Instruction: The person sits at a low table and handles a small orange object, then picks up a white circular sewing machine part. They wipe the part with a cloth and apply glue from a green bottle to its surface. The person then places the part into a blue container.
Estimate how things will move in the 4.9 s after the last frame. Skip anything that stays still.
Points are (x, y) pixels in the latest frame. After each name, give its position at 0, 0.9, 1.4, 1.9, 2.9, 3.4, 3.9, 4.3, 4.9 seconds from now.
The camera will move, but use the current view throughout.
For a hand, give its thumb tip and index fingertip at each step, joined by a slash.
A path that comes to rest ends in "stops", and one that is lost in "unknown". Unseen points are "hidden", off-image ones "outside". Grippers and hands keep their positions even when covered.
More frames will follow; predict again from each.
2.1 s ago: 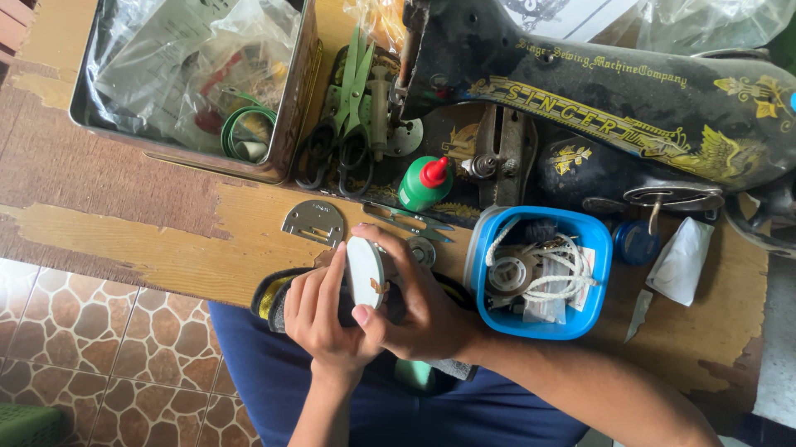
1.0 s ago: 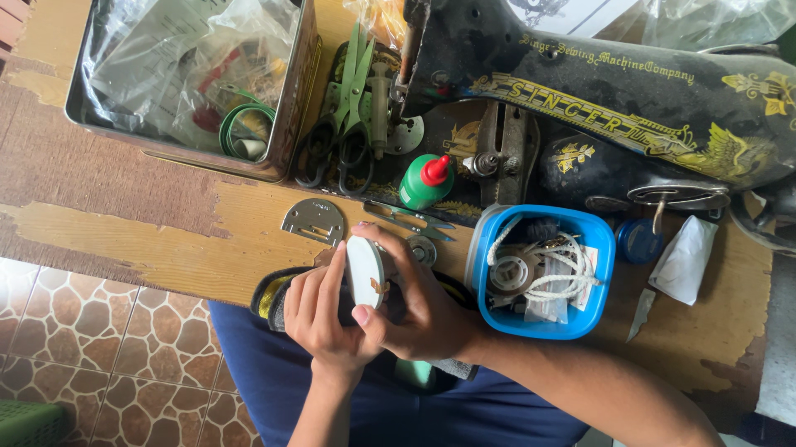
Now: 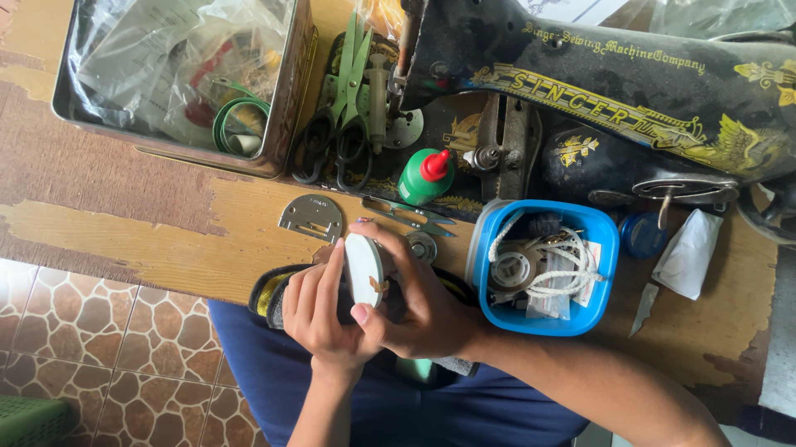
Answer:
round white and blue needle case: (363, 271) (363, 270) (366, 257) (339, 272) (342, 270) (339, 276) (337, 279) (336, 282) (336, 290)
left hand: (370, 297)/(335, 244) (370, 297)/(333, 244) (377, 271)/(318, 244) (357, 301)/(334, 269) (357, 296)/(336, 273) (348, 303)/(335, 280) (349, 307)/(333, 281) (350, 309)/(334, 282) (348, 319)/(334, 294)
right hand: (361, 313)/(362, 226) (361, 314)/(362, 226) (373, 280)/(370, 217) (355, 290)/(325, 268) (358, 293)/(346, 240) (364, 289)/(353, 251) (366, 288)/(354, 262) (363, 294)/(352, 263) (361, 310)/(353, 283)

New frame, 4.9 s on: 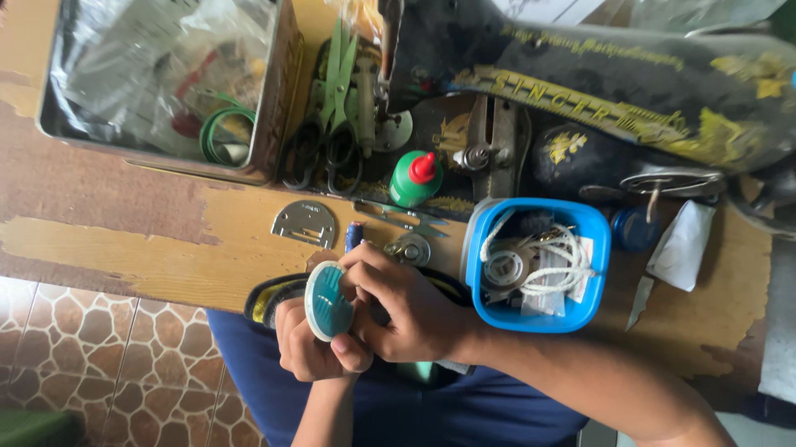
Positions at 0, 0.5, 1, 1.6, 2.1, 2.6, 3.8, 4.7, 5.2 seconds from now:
round white and blue needle case: (330, 300) (334, 292) (350, 290) (358, 294) (347, 307) (344, 304) (346, 302) (350, 300) (347, 306)
left hand: (342, 330)/(328, 305) (335, 314)/(328, 298) (358, 303)/(300, 285) (399, 294)/(316, 257) (384, 301)/(311, 272) (389, 297)/(308, 270) (388, 292)/(313, 270) (383, 287)/(313, 275) (390, 292)/(310, 280)
right hand: (356, 319)/(346, 293) (361, 302)/(360, 261) (372, 282)/(369, 252) (376, 278)/(373, 254) (361, 293)/(359, 266) (356, 300)/(352, 266) stops

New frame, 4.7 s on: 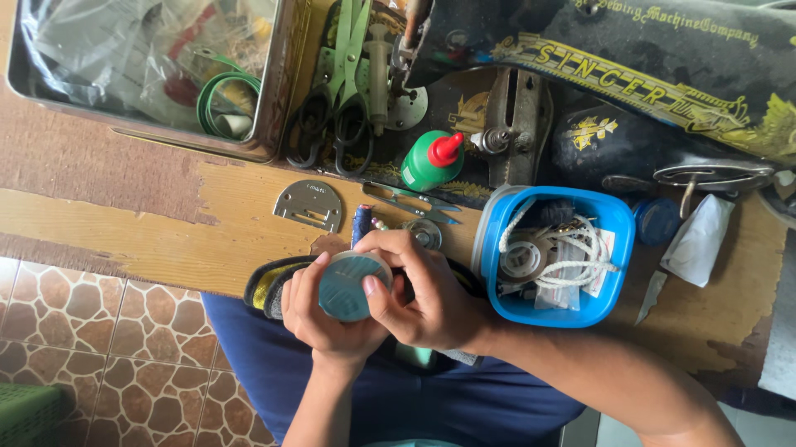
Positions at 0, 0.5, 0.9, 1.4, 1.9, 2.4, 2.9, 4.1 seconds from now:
round white and blue needle case: (354, 286) (352, 292) (354, 293) (359, 288) (354, 273) (352, 269) (348, 270) (346, 274)
left hand: (389, 273)/(316, 257) (396, 279)/(314, 263) (395, 282)/(318, 260) (406, 289)/(314, 266) (394, 276)/(303, 251) (389, 272)/(304, 250) (394, 277)/(301, 253) (394, 281)/(295, 257)
right hand: (366, 284)/(363, 247) (364, 290)/(361, 252) (365, 290)/(362, 253) (381, 282)/(382, 247) (379, 275)/(380, 240) (373, 274)/(376, 237) (360, 287)/(370, 238) (358, 290)/(366, 238)

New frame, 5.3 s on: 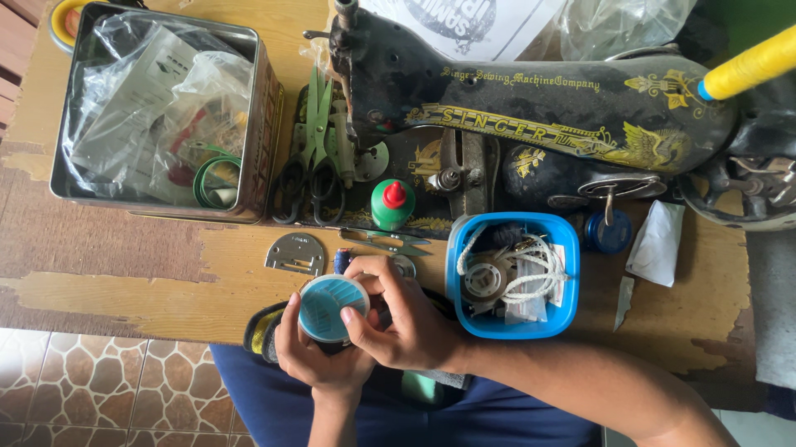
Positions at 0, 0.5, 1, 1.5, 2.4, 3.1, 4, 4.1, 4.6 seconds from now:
round white and blue needle case: (333, 308) (334, 308) (336, 309) (351, 301) (345, 297) (340, 300) (344, 296) (346, 296) (341, 303)
left hand: (378, 309)/(288, 299) (378, 309)/(288, 300) (383, 312)/(291, 309) (378, 306)/(308, 286) (368, 307)/(295, 293) (367, 312)/(292, 294) (374, 309)/(300, 285) (369, 311)/(297, 288) (366, 322)/(289, 297)
right hand: (343, 318)/(349, 273) (344, 319)/(350, 272) (350, 319)/(353, 275) (367, 312)/(375, 272) (367, 305)/(367, 255) (359, 309)/(347, 260) (362, 308)/(354, 257) (364, 308)/(365, 249) (367, 311)/(359, 262)

